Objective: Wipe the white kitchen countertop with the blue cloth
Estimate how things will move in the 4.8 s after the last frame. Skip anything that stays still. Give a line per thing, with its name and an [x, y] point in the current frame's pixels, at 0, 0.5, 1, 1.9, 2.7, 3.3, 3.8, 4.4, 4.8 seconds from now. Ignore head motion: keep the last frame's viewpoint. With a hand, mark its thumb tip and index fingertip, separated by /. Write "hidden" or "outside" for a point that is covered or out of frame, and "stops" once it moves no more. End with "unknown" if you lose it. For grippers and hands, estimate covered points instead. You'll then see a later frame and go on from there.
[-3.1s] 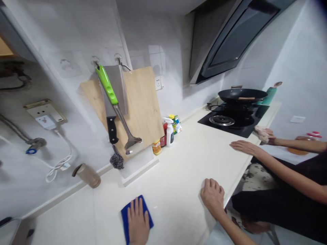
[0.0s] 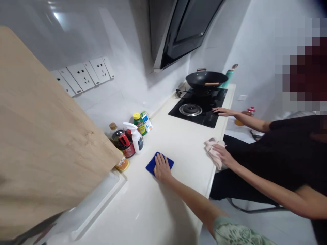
blue cloth: [159, 165] [171, 219] [172, 214] [141, 169] [147, 195] [153, 199] [140, 177] [143, 185] [157, 231]
right hand: [155, 166]/[156, 156] [172, 228]/[157, 215] [164, 224]/[162, 203] [135, 177]/[134, 165] [142, 208]/[136, 192] [146, 212]/[137, 199] [133, 187]/[128, 176] [136, 196]/[131, 184] outside/[141, 233]

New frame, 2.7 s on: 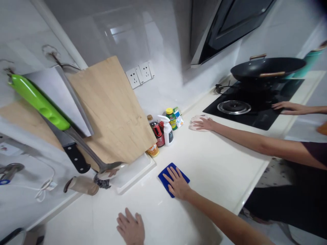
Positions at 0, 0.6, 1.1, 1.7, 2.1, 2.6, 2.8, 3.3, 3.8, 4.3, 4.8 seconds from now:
blue cloth: [174, 179] [178, 183] [168, 163] [170, 170] [181, 208] [209, 210] [218, 197] [212, 187] [168, 177] [164, 174] [155, 210]
right hand: [168, 187]/[164, 174] [171, 192]/[165, 179] [161, 170]/[157, 160] [164, 177]/[159, 167] [176, 221]/[166, 204] [208, 221]/[193, 203] [215, 205]/[202, 187] [206, 191]/[197, 177] [162, 185]/[158, 171] [157, 183]/[154, 170] [148, 221]/[143, 203]

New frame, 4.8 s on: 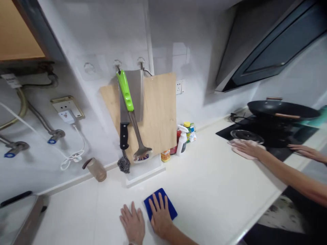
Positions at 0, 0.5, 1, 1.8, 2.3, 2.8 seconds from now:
blue cloth: [160, 208] [161, 209] [143, 221] [142, 211] [162, 189] [164, 182]
left hand: [137, 210]/[132, 203] [165, 204]/[162, 192] [149, 223]/[148, 206] [153, 213]/[146, 198] [173, 193]/[165, 178] [176, 184]/[167, 172]
right hand: [151, 215]/[150, 198] [205, 219]/[200, 205] [204, 220]/[200, 207] [204, 218]/[199, 205] stops

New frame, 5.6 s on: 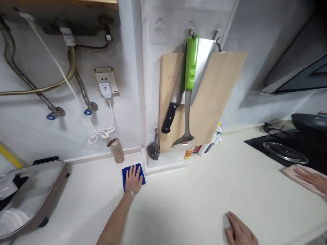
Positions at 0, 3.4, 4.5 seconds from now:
blue cloth: [133, 176] [111, 187] [137, 235]
left hand: [140, 174]/[139, 165] [122, 190]/[118, 178] outside/[148, 240]

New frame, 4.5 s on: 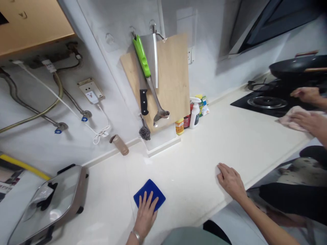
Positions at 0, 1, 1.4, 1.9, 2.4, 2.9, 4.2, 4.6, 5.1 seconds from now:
blue cloth: [149, 197] [141, 188] [140, 187] [140, 187] [141, 188] [140, 189] [128, 193] stops
left hand: [150, 210]/[158, 197] [143, 186]/[139, 178] [146, 187]/[142, 179] [145, 187]/[143, 179] [142, 185]/[142, 180] [135, 183]/[138, 181] [128, 191]/[125, 181] [128, 191]/[123, 183] [121, 200]/[114, 192]
right hand: [220, 174]/[217, 164] [221, 174]/[218, 165] [221, 174]/[218, 165] [221, 173]/[218, 165] [221, 174]/[218, 165] [221, 175]/[218, 166] [157, 181]/[156, 176] [149, 178]/[151, 180] [144, 180]/[145, 181]

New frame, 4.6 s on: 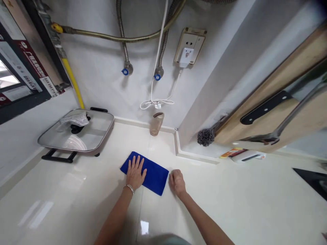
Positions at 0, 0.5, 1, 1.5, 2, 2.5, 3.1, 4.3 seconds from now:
blue cloth: [145, 173] [146, 174] [149, 175] [174, 191] [203, 202] [192, 195] [212, 189] [166, 143]
left hand: [145, 170]/[144, 159] [135, 172]/[132, 160] [131, 173]/[129, 161] [150, 197]/[151, 182] [153, 196]/[155, 185] [154, 197]/[155, 185] [143, 161]/[140, 154] [138, 155]/[134, 147]
right hand: [170, 174]/[169, 176] [165, 172]/[165, 173] [167, 174]/[168, 172] [199, 191]/[197, 189] [231, 200]/[228, 200] [200, 182]/[194, 179] [206, 186]/[208, 177] [161, 142]/[163, 136]

